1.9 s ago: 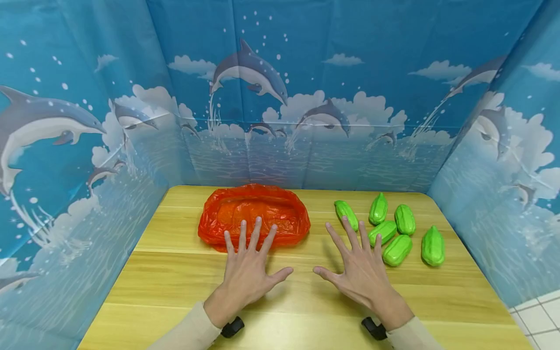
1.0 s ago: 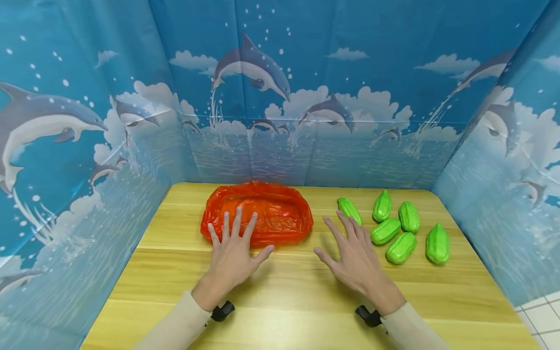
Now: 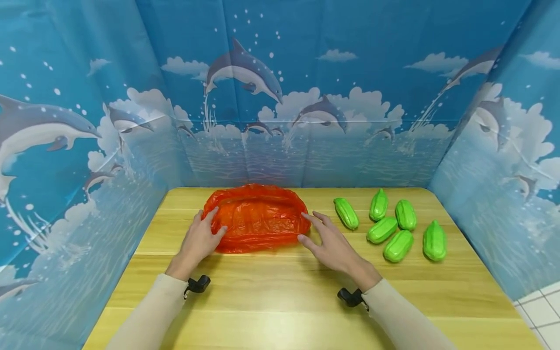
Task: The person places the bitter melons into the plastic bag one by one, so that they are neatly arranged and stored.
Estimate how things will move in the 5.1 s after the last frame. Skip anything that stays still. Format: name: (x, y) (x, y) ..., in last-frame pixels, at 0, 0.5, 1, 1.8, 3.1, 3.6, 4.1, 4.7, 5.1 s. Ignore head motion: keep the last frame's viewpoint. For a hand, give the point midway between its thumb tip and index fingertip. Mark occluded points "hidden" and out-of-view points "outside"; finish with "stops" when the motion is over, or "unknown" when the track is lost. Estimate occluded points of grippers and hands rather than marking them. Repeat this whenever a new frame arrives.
red plastic bag: (255, 219) (265, 223) (274, 231) (289, 243) (292, 247) stops
left hand: (230, 217) (232, 225) (238, 230) (254, 245) stops
right hand: (308, 225) (315, 228) (327, 233) (347, 246) (357, 206) (351, 205) stops

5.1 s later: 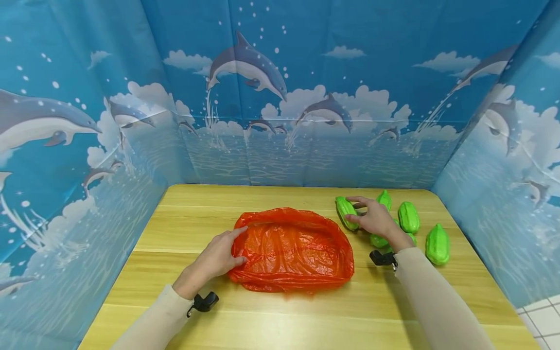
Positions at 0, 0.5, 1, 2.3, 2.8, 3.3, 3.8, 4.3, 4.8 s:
green bitter melon: (347, 213) (348, 211) (344, 208) (325, 200) (313, 209) (296, 221) (283, 232) (272, 239) (266, 240)
right hand: (354, 207) (355, 204) (351, 202) (334, 195) (319, 204) (301, 213) (287, 224) (276, 232) (271, 233)

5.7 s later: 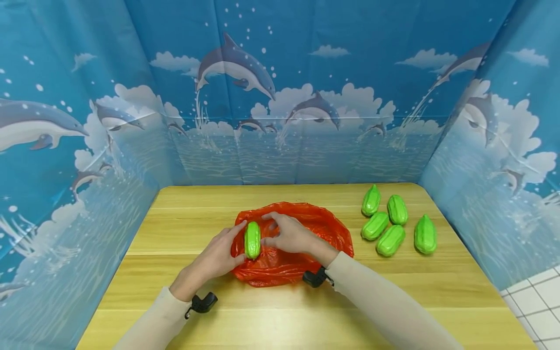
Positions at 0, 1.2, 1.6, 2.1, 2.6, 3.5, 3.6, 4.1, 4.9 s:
right hand: (270, 230) (294, 214) (306, 202) (325, 192) (345, 188) (368, 193) stops

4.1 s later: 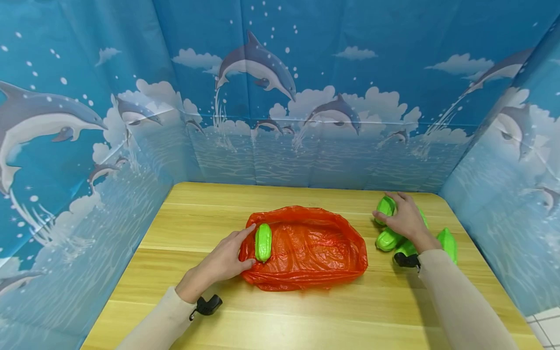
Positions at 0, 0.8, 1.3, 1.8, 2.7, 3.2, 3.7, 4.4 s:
green bitter melon: (385, 209) (384, 208) (382, 207) (377, 205) (370, 202) (363, 203) (354, 205) (340, 212)
right hand: (389, 203) (387, 204) (385, 204) (381, 202) (372, 201) (366, 202) (358, 203) (342, 211)

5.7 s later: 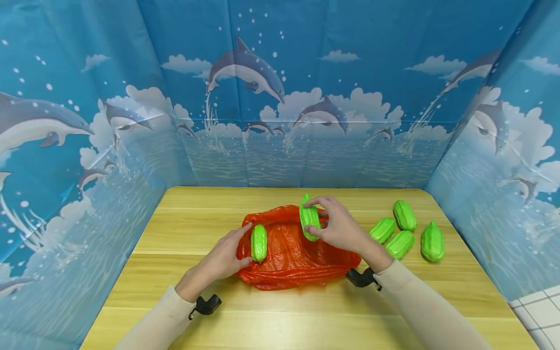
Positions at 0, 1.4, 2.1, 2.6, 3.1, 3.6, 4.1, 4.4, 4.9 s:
green bitter melon: (310, 220) (293, 226) (285, 233) (281, 239) (275, 243) (277, 247) stops
right hand: (313, 218) (297, 224) (288, 231) (284, 238) (282, 240) (284, 241) (285, 242) (287, 242) (292, 240)

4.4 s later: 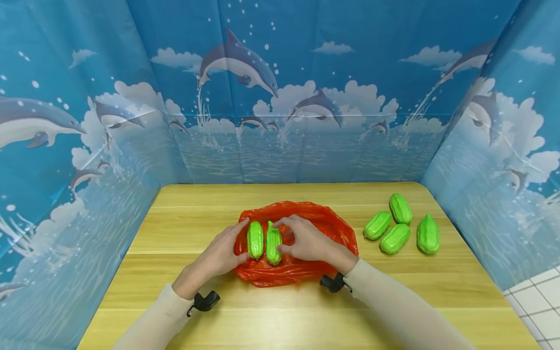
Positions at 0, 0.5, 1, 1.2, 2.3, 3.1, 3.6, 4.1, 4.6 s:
right hand: (283, 239) (288, 237) (297, 234) (301, 234) (318, 227) (326, 221) (334, 215) (344, 212) (353, 210)

